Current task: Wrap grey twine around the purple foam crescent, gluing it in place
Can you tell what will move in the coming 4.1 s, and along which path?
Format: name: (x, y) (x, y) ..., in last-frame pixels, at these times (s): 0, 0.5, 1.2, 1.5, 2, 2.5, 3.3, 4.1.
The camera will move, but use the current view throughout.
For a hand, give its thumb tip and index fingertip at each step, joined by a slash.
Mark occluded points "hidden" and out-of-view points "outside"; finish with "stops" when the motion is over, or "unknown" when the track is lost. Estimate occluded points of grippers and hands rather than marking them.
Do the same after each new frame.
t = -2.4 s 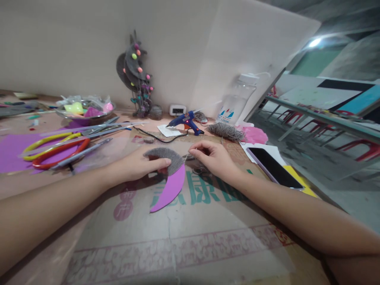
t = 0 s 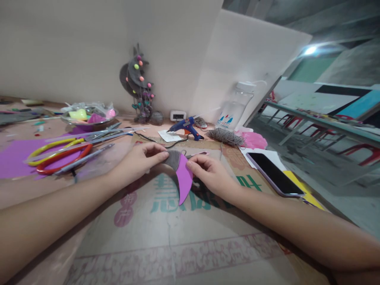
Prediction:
purple foam crescent partly wrapped in grey twine: (182, 168) (180, 170) (176, 164) (176, 171) (180, 188) (176, 186) stops
small thread snips: (199, 154) (199, 154) (199, 154) (199, 154) (193, 151) (195, 158) (190, 166) (189, 165)
grey twine strand: (185, 154) (183, 154) (189, 158) (191, 185) stops
left hand: (170, 154)/(167, 156) (164, 148)/(164, 157) (168, 151)/(161, 159) (170, 156)/(163, 166) (177, 172)/(166, 180) (173, 169)/(166, 175) stops
right hand: (186, 163)/(190, 174) (185, 165)/(189, 174) (185, 165)/(189, 177) (198, 147)/(195, 148) (199, 151)/(196, 152) (197, 161)/(191, 152) (193, 170)/(186, 163) (192, 169)/(186, 163)

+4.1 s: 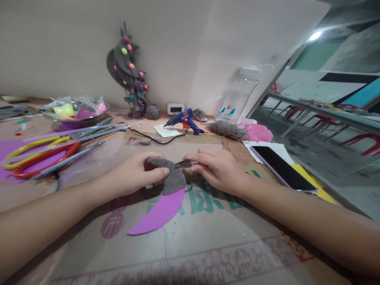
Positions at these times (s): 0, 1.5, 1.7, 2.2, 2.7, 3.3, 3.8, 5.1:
purple foam crescent partly wrapped in grey twine: (173, 190) (174, 190) (174, 192) (174, 194) (173, 195) (173, 195) (171, 200) (174, 192)
left hand: (168, 171)/(161, 177) (170, 173)/(164, 177) (171, 174)/(164, 178) (172, 174)/(164, 178) (171, 175)/(165, 178) (170, 175)/(163, 179) (171, 178)/(164, 182) (171, 171)/(162, 177)

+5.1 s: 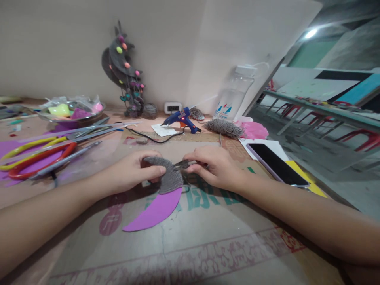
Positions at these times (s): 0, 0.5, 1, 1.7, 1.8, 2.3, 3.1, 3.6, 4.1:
small thread snips: (185, 164) (185, 164) (187, 162) (186, 163) (186, 163) (192, 169) (195, 161) (192, 164) (192, 165)
left hand: (167, 169)/(159, 175) (168, 171)/(161, 175) (168, 169)/(161, 174) (167, 170)/(161, 175) (168, 170)/(161, 174) (171, 170)/(161, 179) (172, 176)/(164, 183) (169, 162)/(161, 177) (169, 161)/(159, 177)
right hand: (188, 168)/(184, 162) (188, 169)/(185, 164) (190, 165)/(186, 161) (189, 166)/(186, 164) (189, 165)/(186, 163) (177, 173)/(178, 174) (177, 171)/(187, 174) (174, 173)/(184, 176) (175, 171)/(182, 176)

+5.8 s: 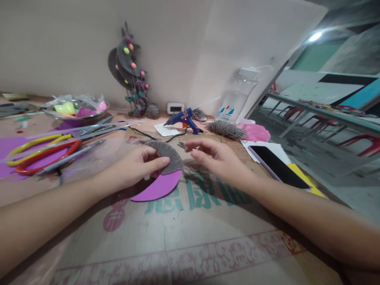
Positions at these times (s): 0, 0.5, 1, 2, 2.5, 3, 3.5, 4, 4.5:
purple foam crescent partly wrapped in grey twine: (170, 171) (170, 171) (170, 172) (176, 169) (177, 168) (179, 169) (176, 168) stops
grey twine strand: (188, 171) (182, 167) (182, 164) (185, 164) (186, 162) (186, 162) (186, 166) stops
left hand: (171, 159)/(165, 170) (172, 161)/(166, 171) (172, 161)/(165, 172) (170, 171)/(173, 162) (174, 174)/(173, 163) (169, 176)/(176, 164) (175, 173)/(172, 166) (175, 173)/(172, 166) (174, 173)/(172, 161)
right hand: (189, 153)/(184, 146) (180, 168)/(183, 173) (181, 163)/(181, 166) (183, 163)/(184, 166) (184, 161)/(186, 164) (184, 160)/(187, 166) (180, 173)/(177, 166) (183, 166)/(183, 168) (183, 166)/(182, 171)

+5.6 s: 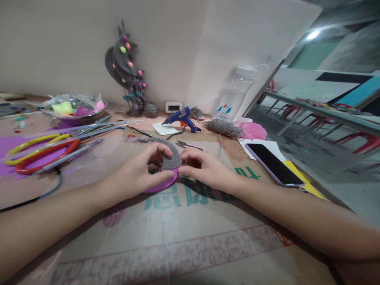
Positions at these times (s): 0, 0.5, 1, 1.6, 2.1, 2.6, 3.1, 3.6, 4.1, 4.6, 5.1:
purple foam crescent partly wrapped in grey twine: (172, 166) (171, 167) (170, 168) (170, 174) (168, 171) (169, 172) (170, 171) (171, 172) (169, 168) (169, 168) (168, 164)
left hand: (173, 172)/(169, 158) (169, 158)/(160, 167) (170, 157)/(161, 170) (172, 164)/(159, 177) (170, 158)/(158, 172) (171, 161)/(161, 174) (171, 160)/(164, 172) (172, 162)/(165, 172) (170, 155)/(161, 169) (171, 156)/(159, 171) (168, 153)/(163, 165)
right hand: (177, 170)/(179, 168) (180, 164)/(182, 167) (178, 166)/(179, 166) (176, 174)/(178, 174) (176, 174)/(176, 170) (179, 167)/(180, 170) (173, 176)/(174, 174) (172, 180)/(172, 176) (179, 162)/(179, 165) (180, 159)/(181, 164) (181, 158)/(178, 157)

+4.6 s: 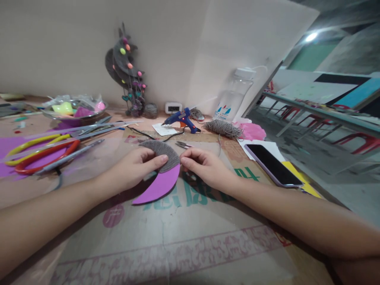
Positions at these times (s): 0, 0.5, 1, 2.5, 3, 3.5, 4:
purple foam crescent partly wrapped in grey twine: (169, 169) (168, 164) (166, 157) (165, 150) stops
blue hot glue gun: (182, 119) (182, 119) (182, 119) (212, 134) (209, 148) (206, 150) (206, 149)
left hand: (170, 157)/(159, 172) (168, 153)/(162, 165) (164, 147)/(155, 160) (163, 145)/(156, 158) (162, 145)/(155, 159) (161, 145)/(154, 158) (162, 146)/(157, 158)
right hand: (180, 159)/(181, 165) (181, 159)/(178, 157) (190, 149)/(188, 150) (202, 140)/(203, 142) (199, 156)/(205, 157) (196, 159)/(203, 158) (196, 158)/(205, 159)

